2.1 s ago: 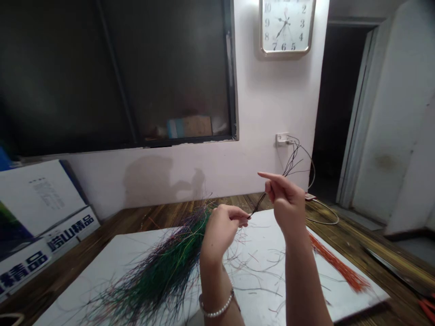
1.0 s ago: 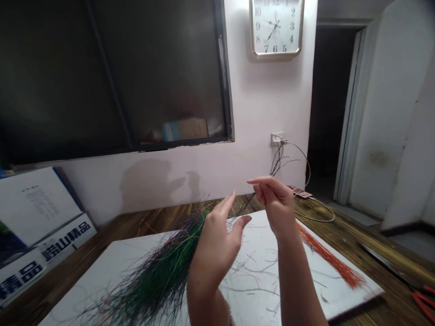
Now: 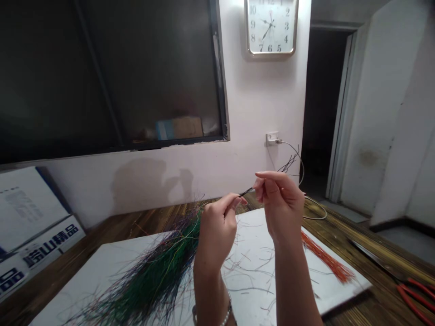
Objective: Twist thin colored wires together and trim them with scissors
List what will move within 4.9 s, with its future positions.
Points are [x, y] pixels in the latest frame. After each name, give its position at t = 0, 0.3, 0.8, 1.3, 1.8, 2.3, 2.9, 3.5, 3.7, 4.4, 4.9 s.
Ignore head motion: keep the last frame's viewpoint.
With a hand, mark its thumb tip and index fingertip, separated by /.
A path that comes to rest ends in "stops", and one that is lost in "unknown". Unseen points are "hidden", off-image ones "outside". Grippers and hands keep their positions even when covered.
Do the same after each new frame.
small bunch of thin dark wires: [253, 189] [258, 192] [272, 194] [256, 196] [255, 186] [247, 192] [251, 196] [247, 195] [248, 194] [230, 195] [228, 196]
left hand: [238, 200]/[247, 208] [241, 205]/[252, 213] [246, 208]/[257, 220] [237, 209]/[243, 220] [246, 199]/[250, 189] [241, 198]/[241, 207] [243, 202]/[241, 212] [236, 200]/[235, 209] [235, 199]/[235, 209] [225, 199]/[224, 209] [223, 200]/[222, 209]
right hand: [268, 180]/[259, 177] [276, 181]/[263, 180] [296, 181]/[307, 178] [277, 182]/[273, 180] [255, 186]/[254, 160] [254, 186]/[252, 170] [263, 185]/[264, 169] [264, 188]/[266, 178] [267, 185]/[266, 179] [267, 185]/[257, 181] [253, 189]/[250, 180]

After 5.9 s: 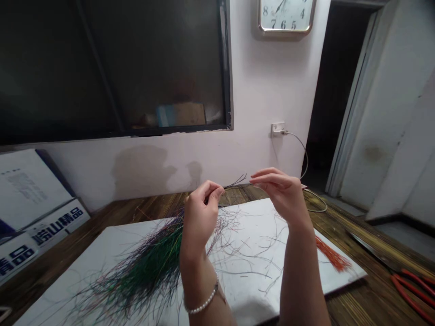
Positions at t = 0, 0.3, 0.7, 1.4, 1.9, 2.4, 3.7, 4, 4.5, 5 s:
small bunch of thin dark wires: [230, 186] [233, 187] [228, 176] [252, 179] [251, 179] [246, 160] [257, 158] [260, 157] [267, 167] [268, 174]
left hand: [222, 189]/[221, 199] [225, 189]/[224, 200] [221, 182]/[222, 192] [246, 182]/[246, 192] [242, 186]/[244, 195] [235, 176]/[239, 182] [238, 175]/[245, 180] [240, 174]/[246, 179] [251, 175]/[255, 182] [246, 182]/[251, 189]
right hand: [257, 184]/[251, 184] [262, 184]/[259, 188] [275, 169]/[267, 167] [257, 172]/[254, 185] [260, 168]/[256, 182] [242, 174]/[238, 173] [249, 172]/[247, 177] [251, 171]/[250, 176] [267, 166]/[261, 162] [280, 167]/[275, 167]

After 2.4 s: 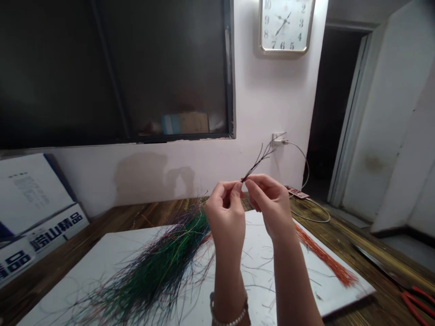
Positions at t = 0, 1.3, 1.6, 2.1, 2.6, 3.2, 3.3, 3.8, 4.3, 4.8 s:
small bunch of thin dark wires: [251, 169] [262, 168] [265, 166] [272, 176] [273, 183] [271, 184] [270, 185] [265, 185] [268, 189] [245, 195]
left hand: [241, 184]/[245, 190] [244, 183]/[250, 188] [245, 183]/[251, 187] [256, 183]/[260, 190] [251, 190]/[256, 197] [251, 191]/[255, 197] [250, 191]/[254, 197] [246, 192]/[249, 199] [254, 203]/[257, 208] [251, 207]/[245, 192]
right hand: [247, 182]/[244, 182] [254, 180]/[252, 185] [257, 180]/[255, 185] [272, 175]/[266, 171] [285, 176]/[280, 176] [287, 176]/[282, 180] [286, 176]/[279, 180] [279, 177]/[273, 181] [278, 178]/[272, 184] [252, 187]/[247, 194]

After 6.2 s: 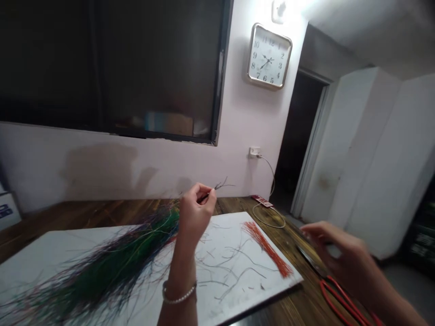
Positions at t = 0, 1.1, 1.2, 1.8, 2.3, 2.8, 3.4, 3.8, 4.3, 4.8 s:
small bunch of thin dark wires: [213, 190] [231, 191] [232, 191] [226, 187] [229, 186] [246, 195] [251, 201] stops
red-handled scissors: [321, 274] hidden hidden [273, 217] [262, 221] [262, 227] [263, 223] [264, 224] [264, 221] [262, 218]
left hand: [217, 191]/[213, 197] [237, 192]/[233, 199] [237, 193]/[234, 199] [227, 189]/[226, 197] [229, 188]/[227, 195] [248, 197]/[243, 205] [254, 202]/[248, 207] stops

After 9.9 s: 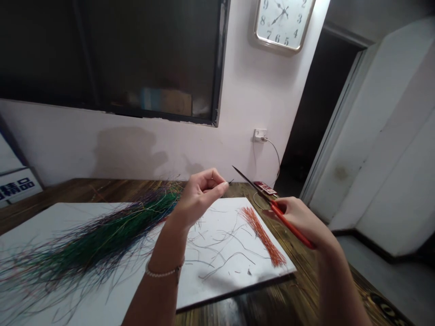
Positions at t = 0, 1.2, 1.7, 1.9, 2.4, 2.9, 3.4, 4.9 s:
small bunch of thin dark wires: [228, 183] [230, 177] [255, 192] [256, 194] [257, 192] [267, 206] [281, 210] [218, 167]
left hand: [229, 184]/[221, 192] [233, 179]/[225, 184] [259, 192]/[252, 199] [260, 193]/[254, 200] [259, 192]/[253, 199] [276, 213]/[263, 217] [272, 214]/[272, 235] [210, 176]/[213, 183]

